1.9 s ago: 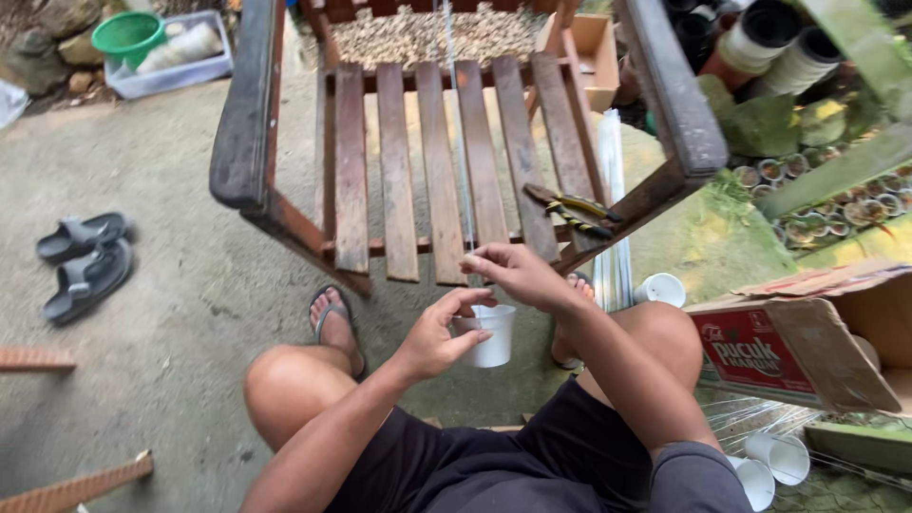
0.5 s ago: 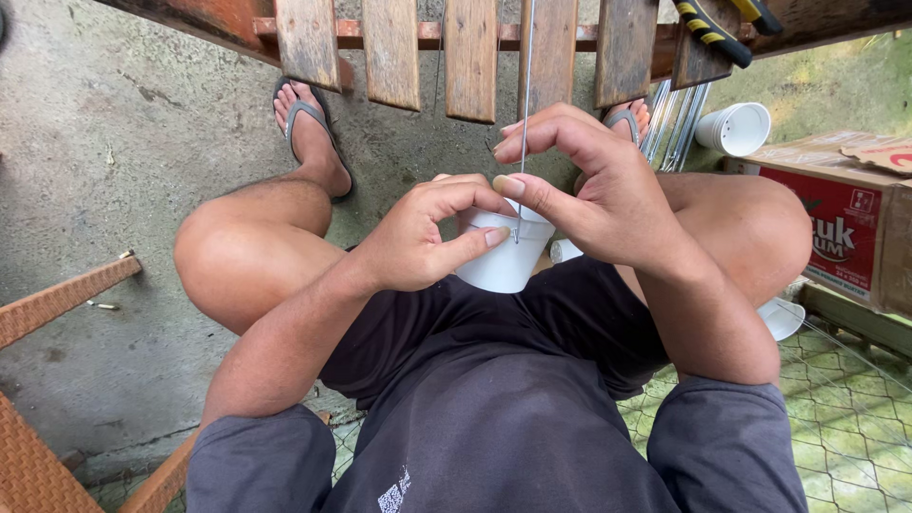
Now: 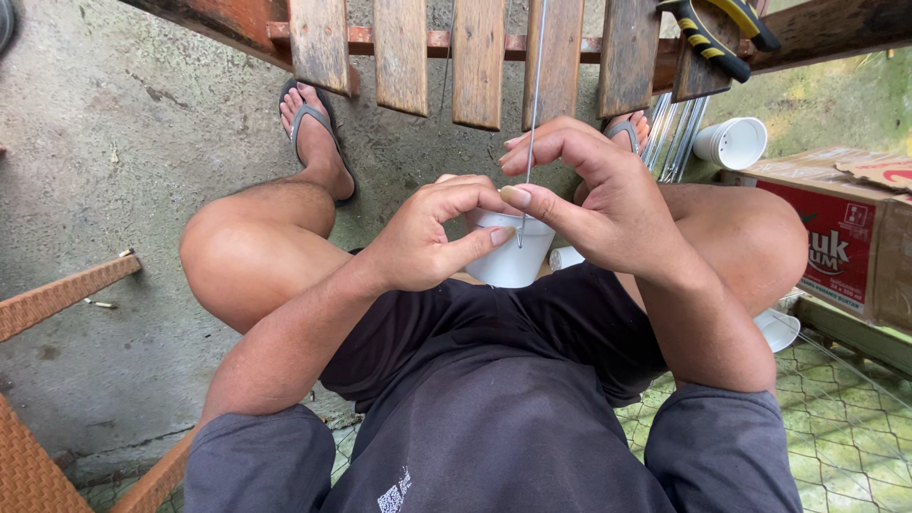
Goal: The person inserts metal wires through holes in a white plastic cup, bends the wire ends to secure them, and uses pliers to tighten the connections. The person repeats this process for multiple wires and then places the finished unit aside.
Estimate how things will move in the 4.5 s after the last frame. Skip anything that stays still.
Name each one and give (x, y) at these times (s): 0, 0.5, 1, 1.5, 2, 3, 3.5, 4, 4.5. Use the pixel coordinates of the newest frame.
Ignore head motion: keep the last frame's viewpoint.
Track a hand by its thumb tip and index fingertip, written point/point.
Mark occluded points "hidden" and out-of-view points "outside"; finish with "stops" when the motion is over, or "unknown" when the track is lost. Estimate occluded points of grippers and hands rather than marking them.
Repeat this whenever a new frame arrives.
white plastic cup: (510, 251) (507, 245) (504, 244) (506, 244) (503, 239) (500, 238) (501, 234) (497, 242) (499, 241)
metal wire hanger: (537, 100) (538, 87) (541, 78) (536, 75) (538, 83) (537, 77) (536, 78) (528, 69) (528, 8)
right hand: (514, 196)/(516, 170) (518, 206)/(515, 164) (518, 216)/(515, 172) (516, 216)/(514, 175) (519, 229)/(522, 202) (518, 226)/(520, 199) (521, 236)/(526, 202) (512, 237)/(520, 218) (509, 234)/(514, 220)

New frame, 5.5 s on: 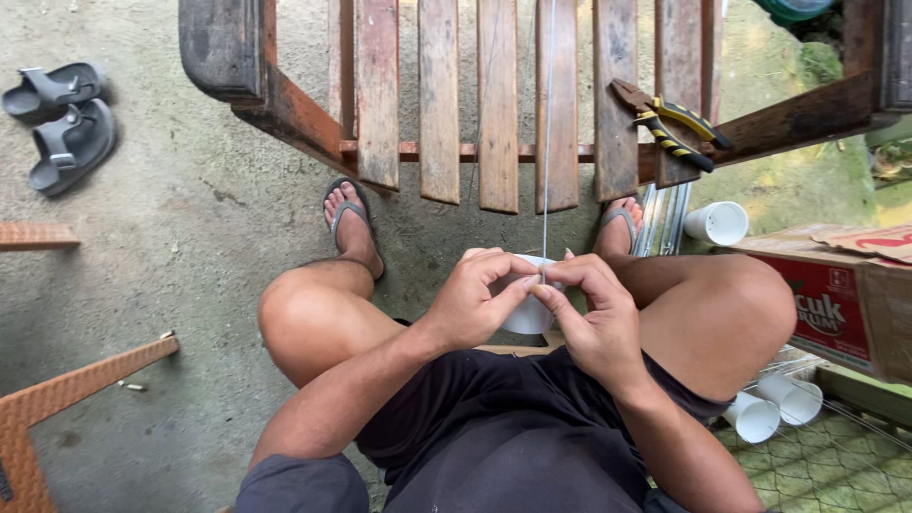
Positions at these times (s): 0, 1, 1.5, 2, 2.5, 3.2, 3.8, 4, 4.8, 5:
metal wire hanger: (549, 137) (543, 129) (553, 104) (556, 101) (544, 135) (547, 107) (545, 88) (542, 113) (531, 198) (531, 208)
left hand: (530, 283)/(533, 278) (524, 292)/(523, 278) (531, 276)/(531, 265) (528, 276)/(530, 265) (529, 288)/(526, 278) (532, 285)/(530, 272) (526, 283)/(525, 270) (524, 292)/(521, 276) (530, 328)/(501, 256) (531, 325)/(502, 258)
right hand: (538, 290)/(546, 277) (538, 294)/(539, 277) (551, 273)/(547, 263) (545, 276)/(541, 269) (546, 286)/(538, 282) (554, 276)/(542, 276) (548, 276)/(538, 274) (546, 285)/(536, 283) (599, 258)/(591, 242) (571, 276)/(564, 259)

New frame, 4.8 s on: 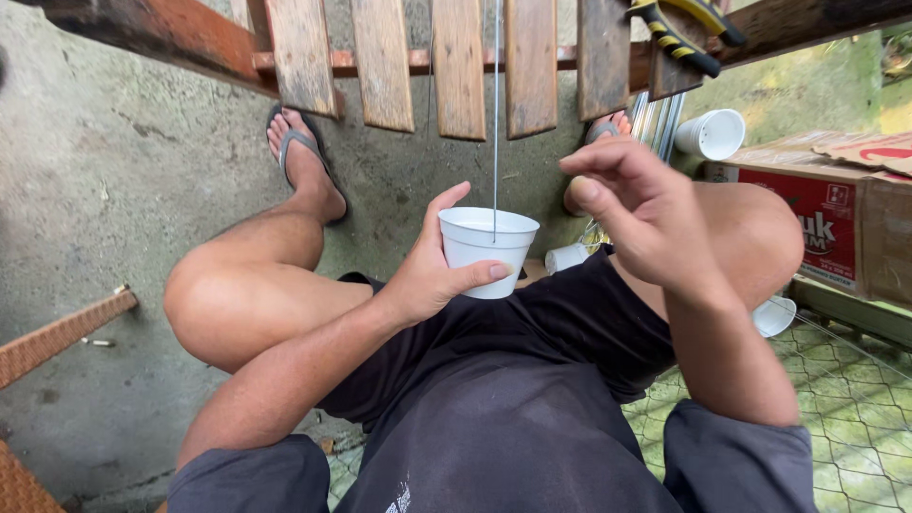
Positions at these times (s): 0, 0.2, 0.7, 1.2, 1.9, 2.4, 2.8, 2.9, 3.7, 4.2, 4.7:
white plastic cup: (486, 251) (487, 253) (468, 240) (486, 252) (490, 236) (488, 232) (491, 229) (492, 231) (489, 210) (487, 201) (486, 202)
metal wire hanger: (496, 117) (497, 129) (493, 95) (498, 72) (495, 115) (500, 125) (504, 127) (504, 132) (515, 130) stops
yellow and black pliers: (681, 23) (681, 23) (681, 23) (681, 23) (681, 23) (679, 2) (615, 136) (586, 175) (556, 182) (554, 190) (549, 185)
left hand: (497, 272)/(465, 188) (498, 270)/(466, 191) (496, 260)/(448, 190) (490, 253)/(456, 191) (482, 255)/(464, 235) (487, 254)/(470, 234) (488, 247)/(474, 235) (485, 247)/(475, 239) (482, 241)/(480, 227) stops
right hand: (573, 192)/(565, 171) (541, 215)/(533, 194) (486, 232)/(482, 223) (492, 231)/(488, 225) (643, 44)/outside (681, 37)/(686, 17) (626, 205)/(628, 182) (616, 228)/(603, 208) (630, 207)/(587, 205) (613, 214)/(572, 211) (616, 213)/(567, 206)

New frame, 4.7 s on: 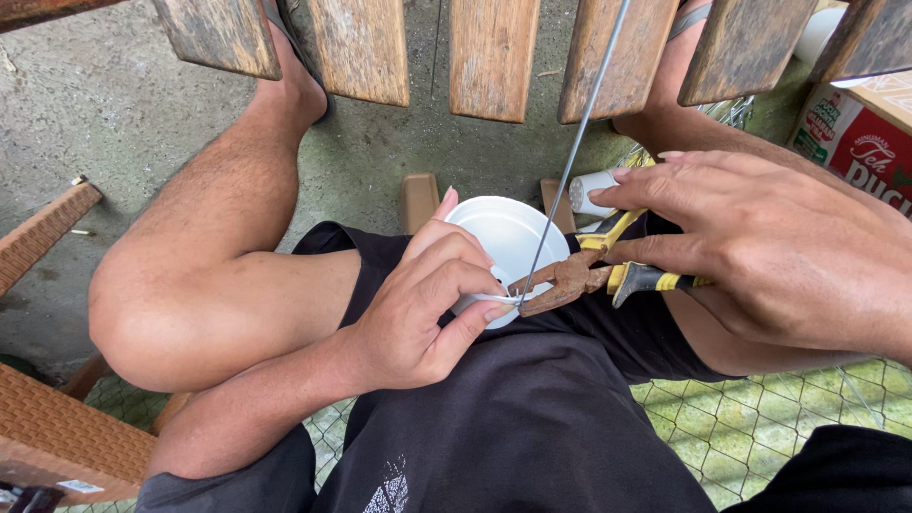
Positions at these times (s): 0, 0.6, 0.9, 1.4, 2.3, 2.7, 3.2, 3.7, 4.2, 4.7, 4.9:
white plastic cup: (506, 258) (502, 261) (502, 262) (499, 261) (495, 276) (496, 288) (494, 307) (491, 303) (495, 313) (491, 322) (490, 321)
metal wire hanger: (576, 145) (577, 150) (569, 147) (572, 138) (563, 112) outside outside outside hidden outside outside
yellow and black pliers: (601, 266) (595, 268) (595, 266) (595, 265) (598, 281) (602, 279) (684, 231) outside outside outside outside
left hand: (500, 311)/(493, 297) (496, 309)/(489, 301) (495, 307)/(488, 299) (495, 303)/(488, 292) (494, 304)/(483, 295) (493, 292)/(482, 281) (490, 296)/(495, 266) (492, 287)/(492, 268) (500, 294)/(502, 272) (496, 301)/(496, 281) (494, 301)/(498, 281)
right hand: (681, 275)/(617, 247) (682, 283)/(616, 257) (687, 276)/(615, 254) (671, 271)/(609, 252) (676, 269)/(622, 245) (676, 251)/(622, 232) (697, 212)/(674, 178) outside outside outside outside

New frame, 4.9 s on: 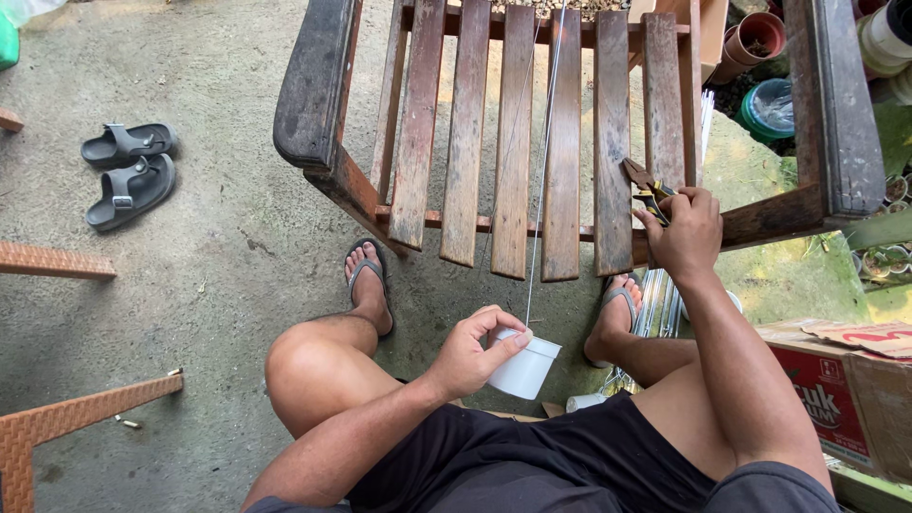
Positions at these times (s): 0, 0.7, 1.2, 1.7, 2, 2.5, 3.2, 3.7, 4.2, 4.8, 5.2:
white plastic cup: (522, 363) (516, 366) (512, 367) (504, 369) (498, 371) (498, 368) (495, 373) (493, 377) (523, 342) (555, 342) (553, 349)
metal wire hanger: (544, 164) (540, 173) (536, 165) (527, 179) (522, 189) (521, 164) (525, 160) (562, 155) (606, 158) (626, 212) (602, 222)
yellow and black pliers: (651, 191) (665, 211) stops
left hand: (524, 339)/(524, 338) (523, 347)/(520, 340) (520, 341)/(513, 333) (504, 339)/(499, 337) (495, 344)/(489, 341) (496, 337)/(491, 335) (491, 342)/(486, 340) (471, 330)/(474, 339) (478, 291)/(489, 314) (485, 283)/(522, 325) (489, 283)/(527, 327)
right hand: (632, 208)/(662, 202) (508, 339)/(499, 319) (457, 274)/(461, 266) (480, 274)/(472, 279) (475, 285)/(466, 286) (533, 202)/(546, 182) (512, 181)/(500, 181) (587, 207)/(569, 230) (634, 197)/(612, 215) (621, 258)/(597, 261) (607, 276)/(585, 304)

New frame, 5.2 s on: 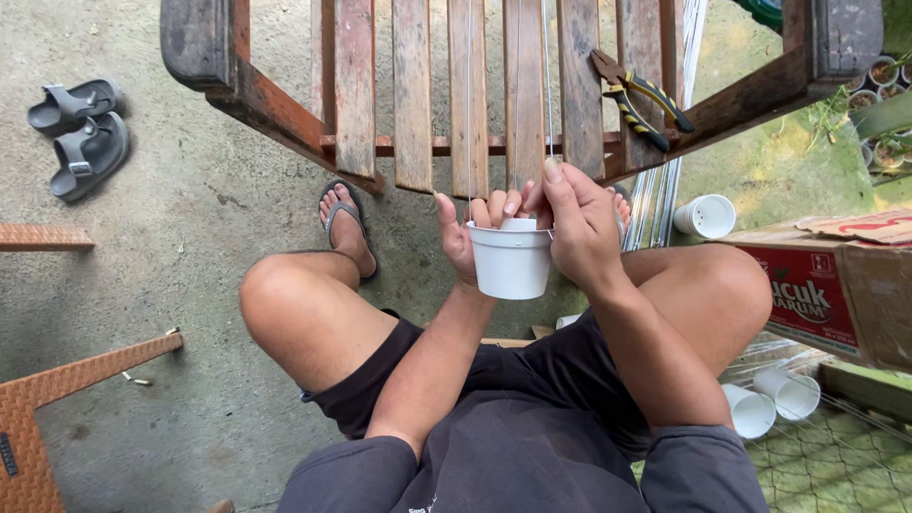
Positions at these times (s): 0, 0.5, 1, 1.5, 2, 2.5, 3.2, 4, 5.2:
white plastic cup: (510, 258) (518, 255) (501, 248) (515, 253) (524, 246) (520, 241) stops
metal wire hanger: (549, 107) (550, 118) (557, 150) (547, 148) (551, 150) (547, 147) (544, 148) (539, 145) (530, 148)
left hand: (438, 195)/(481, 238) (512, 258)/(500, 225) (516, 270)/(507, 246) (515, 250)/(524, 221) (523, 244)/(530, 219) (523, 236)/(527, 215) (521, 235)/(527, 213) (521, 235)/(526, 216) (521, 238)/(524, 222)
right hand: (553, 167)/(534, 204) (550, 170)/(539, 209) (536, 203)/(547, 195) (537, 224)/(538, 211) (551, 225)/(549, 208) (544, 227)/(544, 206) stops

